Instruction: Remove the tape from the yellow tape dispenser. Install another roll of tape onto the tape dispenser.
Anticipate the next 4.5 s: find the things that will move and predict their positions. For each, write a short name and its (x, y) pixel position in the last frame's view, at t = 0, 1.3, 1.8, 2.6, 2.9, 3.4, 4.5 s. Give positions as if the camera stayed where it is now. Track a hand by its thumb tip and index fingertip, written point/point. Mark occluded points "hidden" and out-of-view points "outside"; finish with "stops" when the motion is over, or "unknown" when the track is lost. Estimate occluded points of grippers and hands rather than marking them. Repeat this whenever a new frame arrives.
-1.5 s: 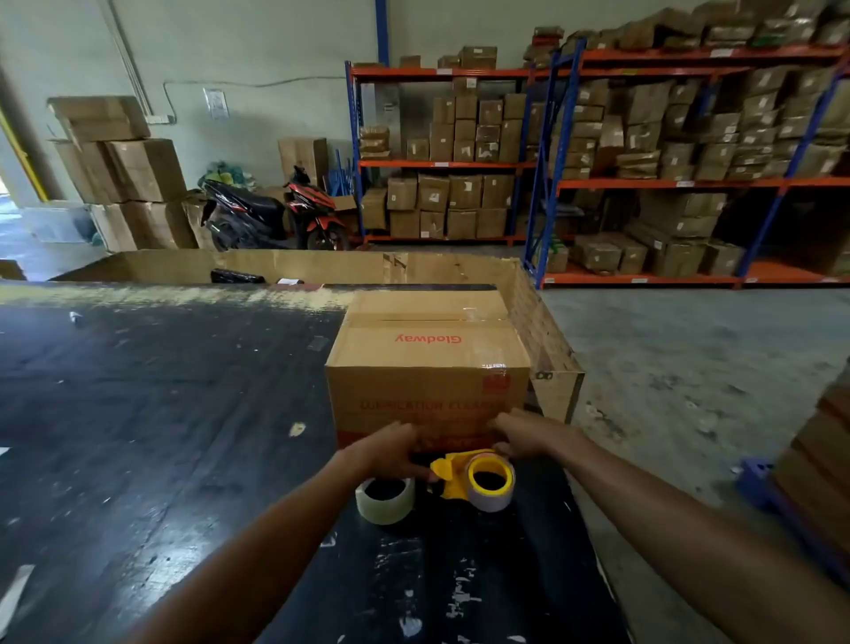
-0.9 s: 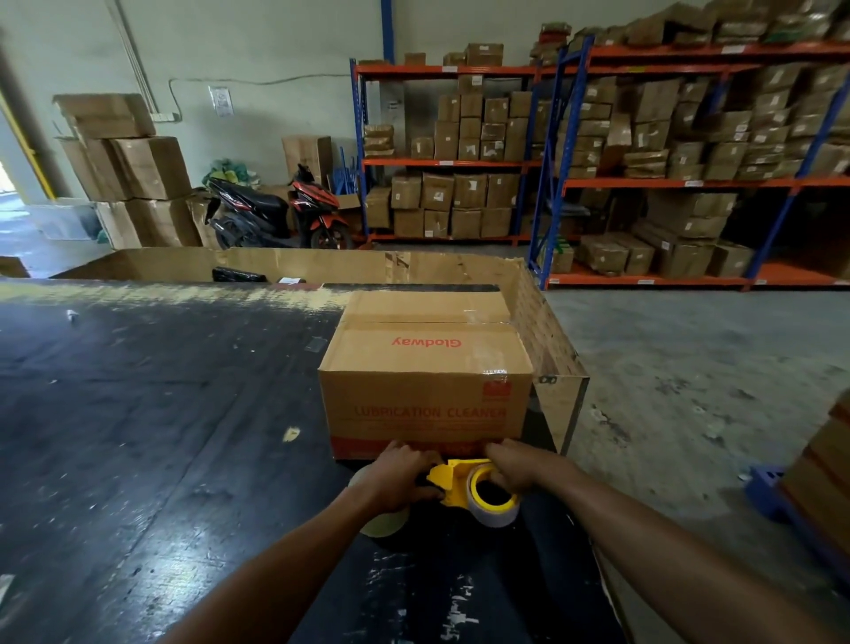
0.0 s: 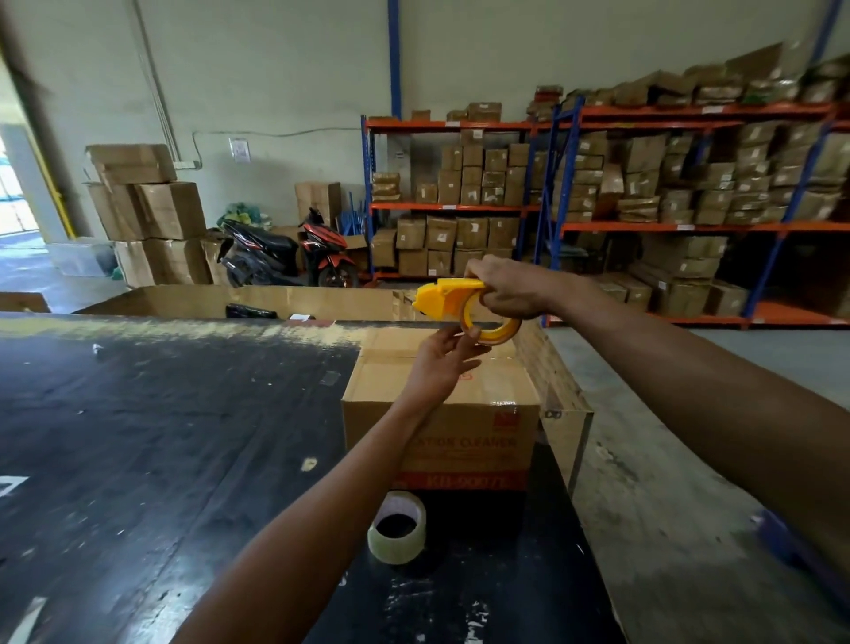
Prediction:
yellow tape dispenser: (467, 304) (488, 318) (479, 331) (464, 346) (464, 347) (449, 342) (469, 316)
nearly empty white tape roll: (490, 320) (515, 495) (500, 529) stops
full clear tape roll: (397, 527) (397, 527) (397, 527) (400, 522) (420, 493) (466, 358) (486, 340)
left hand: (476, 329)/(480, 330) (495, 490)/(490, 516) (477, 515)/(462, 536) (407, 547)/(393, 488) (433, 532)/(416, 462) (482, 394)/(432, 331) (494, 381)/(446, 321)
right hand: (483, 296)/(475, 289) (488, 278)/(489, 277) (477, 297)/(474, 287) (460, 311)/(462, 309) (461, 311)/(463, 310) (454, 307)/(456, 305) (483, 332)/(468, 322)

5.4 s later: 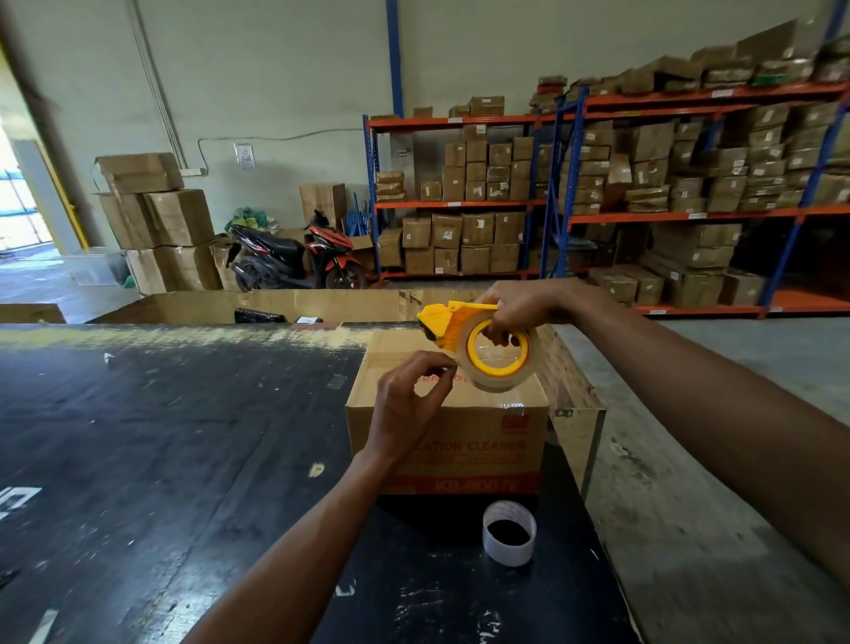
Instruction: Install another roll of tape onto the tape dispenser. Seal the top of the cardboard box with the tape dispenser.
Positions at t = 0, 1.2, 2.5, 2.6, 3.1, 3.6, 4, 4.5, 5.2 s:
yellow tape dispenser: (475, 333) (502, 326) (489, 354) (489, 357) (489, 356) (491, 366) (496, 376) (497, 383) (502, 403)
full clear tape roll: (497, 352) (524, 349) (511, 371) (510, 372) (510, 368) (513, 377) (522, 389) (523, 399) (528, 423)
left hand: (447, 372)/(448, 361) (461, 331)/(474, 333) (484, 340)/(487, 343) (480, 345)/(485, 347) (479, 342)/(487, 343) (480, 355)/(489, 360) (486, 361)/(493, 348) (491, 369)/(496, 353) (499, 380)/(501, 352)
right hand: (487, 335)/(476, 330) (508, 329)/(489, 280) (485, 338)/(504, 338) (484, 338)/(505, 337) (483, 337)/(501, 333) (481, 348)/(508, 345) (484, 358)/(517, 348) (486, 364)/(517, 354) (490, 384)/(516, 371)

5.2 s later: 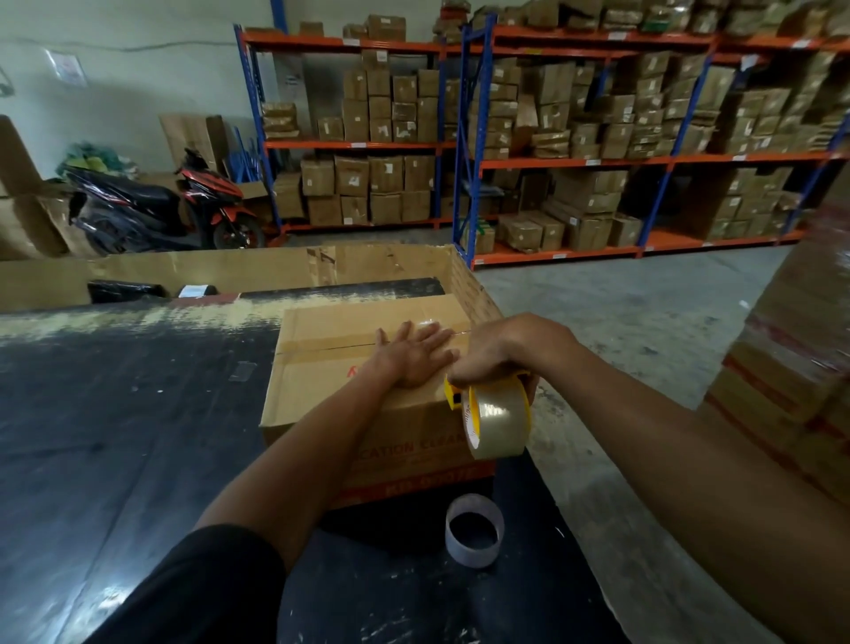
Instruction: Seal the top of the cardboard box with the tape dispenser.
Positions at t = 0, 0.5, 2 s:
yellow tape dispenser: (467, 401) (473, 401) (334, 545)
full clear tape roll: (497, 418) (502, 417) (360, 560)
left hand: (449, 361)/(447, 327) (453, 352)/(448, 328) (328, 366)/(320, 345)
right hand: (453, 382)/(478, 358) (475, 385)/(496, 374) (336, 532)/(334, 514)

